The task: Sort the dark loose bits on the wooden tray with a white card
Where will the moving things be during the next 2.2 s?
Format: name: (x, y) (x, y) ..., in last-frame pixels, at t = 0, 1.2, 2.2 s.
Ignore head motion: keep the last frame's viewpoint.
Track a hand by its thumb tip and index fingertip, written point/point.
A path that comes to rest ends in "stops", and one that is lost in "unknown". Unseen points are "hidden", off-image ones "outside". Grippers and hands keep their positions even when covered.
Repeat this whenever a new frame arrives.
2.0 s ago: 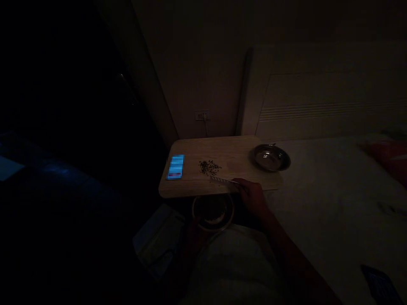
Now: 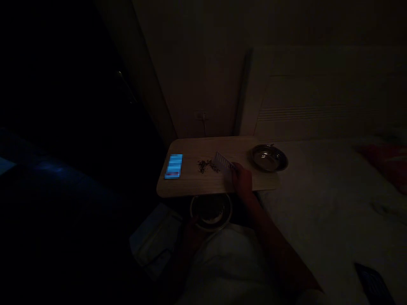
white slotted card: (223, 165) (219, 170) (217, 173)
right hand: (233, 168)/(229, 164) (229, 173)/(224, 168) (229, 175)/(224, 172)

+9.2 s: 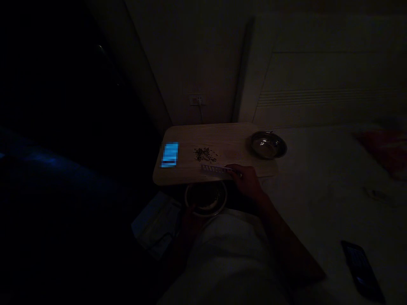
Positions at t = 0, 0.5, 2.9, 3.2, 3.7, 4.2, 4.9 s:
white slotted card: (216, 171) (212, 175) (217, 164) (217, 168) (216, 174) (220, 166) (209, 152)
right hand: (229, 172)/(223, 168) (228, 174)/(221, 171) (230, 167)/(225, 163) (229, 168)/(224, 166) (229, 173)/(224, 171) (229, 165)/(225, 162) (220, 153)/(215, 149)

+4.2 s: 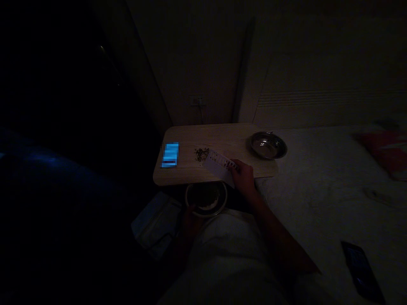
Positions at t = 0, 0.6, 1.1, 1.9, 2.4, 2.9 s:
white slotted card: (220, 166) (209, 152) (207, 153) (202, 145) (200, 150) (204, 155)
right hand: (229, 165)/(226, 162) (221, 154)/(215, 149) (221, 153)/(214, 148) (212, 139)/(206, 138) (212, 143)/(204, 143) (218, 147)/(210, 148)

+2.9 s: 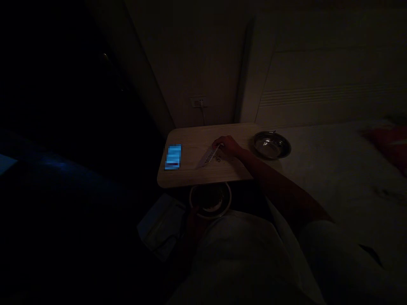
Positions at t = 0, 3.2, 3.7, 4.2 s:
white slotted card: (207, 156) (222, 167) stops
right hand: (221, 147)/(213, 149) (238, 167)/(228, 161) stops

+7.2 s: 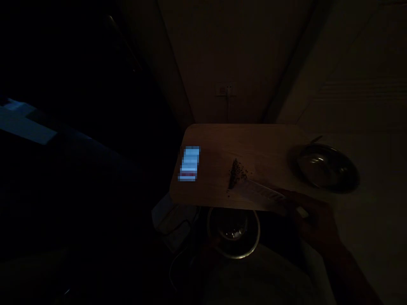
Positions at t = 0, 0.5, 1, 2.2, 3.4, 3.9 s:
white slotted card: (261, 196) (258, 215) (262, 216) (254, 221) (251, 205) (252, 203)
right hand: (286, 203)/(276, 192) (280, 221)/(272, 207) (286, 223)/(279, 207) (276, 222)/(265, 208) (271, 209)/(261, 195) (271, 208)/(260, 194)

